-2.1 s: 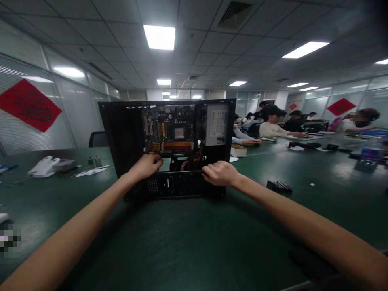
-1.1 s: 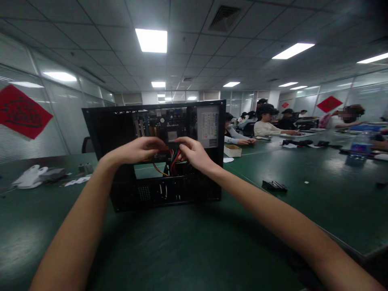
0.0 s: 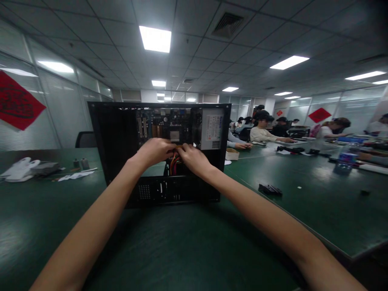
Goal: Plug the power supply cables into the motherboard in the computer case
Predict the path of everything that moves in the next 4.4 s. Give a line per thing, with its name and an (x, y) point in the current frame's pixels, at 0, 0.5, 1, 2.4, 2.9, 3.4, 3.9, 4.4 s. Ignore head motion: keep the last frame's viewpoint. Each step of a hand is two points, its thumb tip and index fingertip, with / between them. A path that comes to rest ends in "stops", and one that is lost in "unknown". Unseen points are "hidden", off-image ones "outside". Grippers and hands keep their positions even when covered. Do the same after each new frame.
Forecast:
left hand: (172, 152)/(175, 150) (169, 156)/(170, 156) (169, 159)/(171, 160) stops
right hand: (183, 154)/(180, 153) (189, 157)/(186, 158) (186, 159)/(184, 159) (182, 162)/(179, 162) (177, 158)/(173, 158) stops

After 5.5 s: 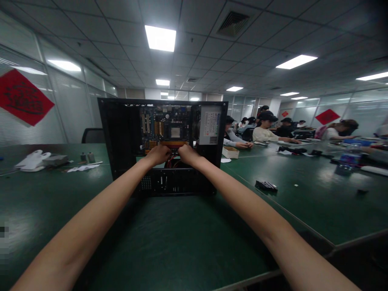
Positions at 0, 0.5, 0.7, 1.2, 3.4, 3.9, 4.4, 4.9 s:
black computer case: (164, 148) (164, 148) (164, 148) (164, 148) (140, 149) (142, 150) (147, 150) (150, 154)
multicolored power supply cable bundle: (172, 159) (172, 160) (172, 159) (172, 160) hidden hidden hidden (185, 160)
right hand: (183, 156)/(179, 155) (182, 155)/(180, 153) (182, 155)/(180, 153) (182, 154)/(180, 155) (111, 187)/(111, 183) (110, 188)/(112, 184) (116, 192)/(120, 186) (158, 188)/(166, 178)

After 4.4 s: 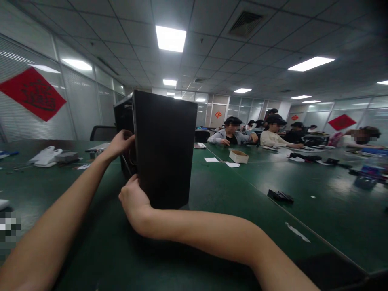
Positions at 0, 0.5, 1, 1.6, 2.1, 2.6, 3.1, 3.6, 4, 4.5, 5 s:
black computer case: (158, 151) (162, 156) (177, 150) (175, 151) (178, 153) stops
multicolored power supply cable bundle: hidden (196, 164) (196, 164) (196, 164) (192, 161) (185, 157) (196, 152) (196, 151) (195, 148) (184, 156) (181, 163)
left hand: (137, 135)/(132, 135) (148, 157)/(144, 164) (165, 171)/(158, 172) (163, 182)/(157, 184) (181, 163)/(179, 164) (175, 170)/(181, 159) (185, 147)/(186, 144) (189, 139)/(189, 131) (189, 135)/(189, 128) (179, 145)/(183, 143) (178, 157)/(179, 158)
right hand: (126, 193)/(130, 187) (169, 192)/(176, 182) (207, 172)/(211, 174) (204, 176)/(212, 176) (169, 168)/(169, 169) (182, 140)/(180, 134) (194, 130)/(191, 127) (197, 132)/(192, 130) (196, 127)/(191, 128) (192, 146)/(185, 145) (192, 159)/(190, 158)

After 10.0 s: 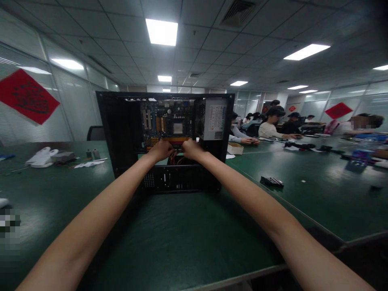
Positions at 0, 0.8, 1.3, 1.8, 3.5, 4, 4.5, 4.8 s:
multicolored power supply cable bundle: (175, 157) (175, 157) (175, 158) (186, 157) stops
left hand: (173, 151)/(174, 152) (172, 151)/(174, 152) (172, 147)/(173, 150) (167, 150)/(162, 162) unknown
right hand: (186, 152)/(183, 151) (186, 151)/(183, 151) (180, 150)/(182, 152) (199, 168)/(200, 167) (130, 180)/(135, 176) unknown

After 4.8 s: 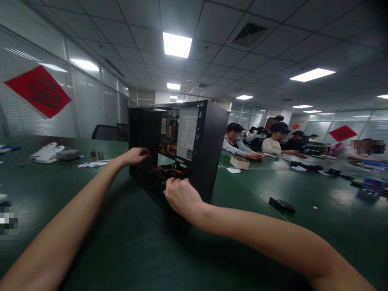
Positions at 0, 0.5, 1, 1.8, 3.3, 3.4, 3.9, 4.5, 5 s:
black computer case: (173, 158) (184, 152) (185, 152) (187, 156) stops
multicolored power supply cable bundle: (172, 171) (172, 171) (172, 171) (172, 171) (215, 155) (214, 156) (208, 153) stops
left hand: (150, 157)/(150, 157) (167, 172)/(158, 172) (162, 178)/(160, 180) (160, 178)/(159, 182) (199, 162)/(205, 129) (197, 157)/(203, 129) (194, 158)/(202, 137) stops
right hand: (168, 189)/(173, 186) (203, 178)/(210, 176) (210, 179)/(217, 179) (200, 181)/(213, 180) (203, 138)/(200, 141) (203, 138)/(199, 141) (197, 150)/(202, 156) (198, 153)/(199, 159) (198, 153)/(195, 154)

